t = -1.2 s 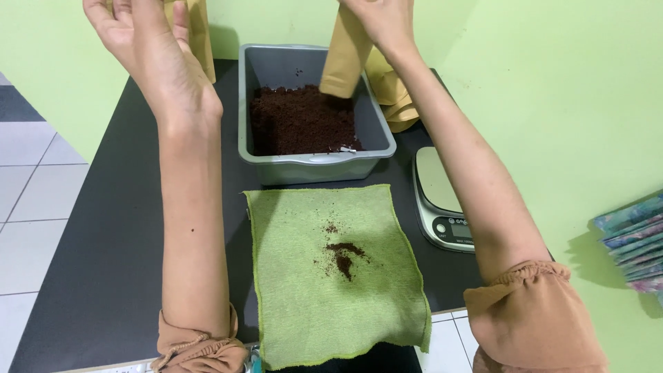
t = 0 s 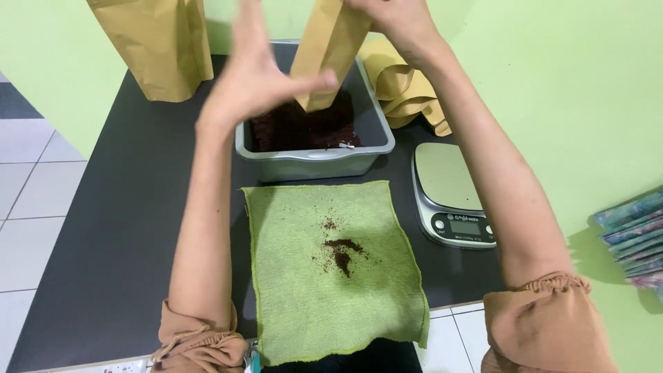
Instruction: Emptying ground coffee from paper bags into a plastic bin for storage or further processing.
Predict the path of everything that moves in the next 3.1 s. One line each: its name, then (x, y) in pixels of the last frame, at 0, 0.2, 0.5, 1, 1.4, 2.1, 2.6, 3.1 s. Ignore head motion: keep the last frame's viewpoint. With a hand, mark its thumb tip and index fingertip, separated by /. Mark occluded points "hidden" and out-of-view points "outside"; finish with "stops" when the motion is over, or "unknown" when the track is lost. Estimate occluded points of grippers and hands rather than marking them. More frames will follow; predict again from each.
brown paper pouch: (331, 50) (330, 51) (328, 47) (362, 58) (340, 53) (345, 36) (494, 22) (438, 78)
left hand: (329, 74)/outside (342, 92)/(308, 11) (339, 84)/(316, 17) (329, 61)/outside (351, 105)/outside (316, 93)/(311, 27) (307, 38)/outside (285, 33)/outside
right hand: (340, 2)/outside (332, 38)/outside (338, 30)/outside (376, 3)/outside (359, 25)/outside (372, 62)/(374, 4) (500, 41)/(542, 33) (440, 94)/(463, 70)

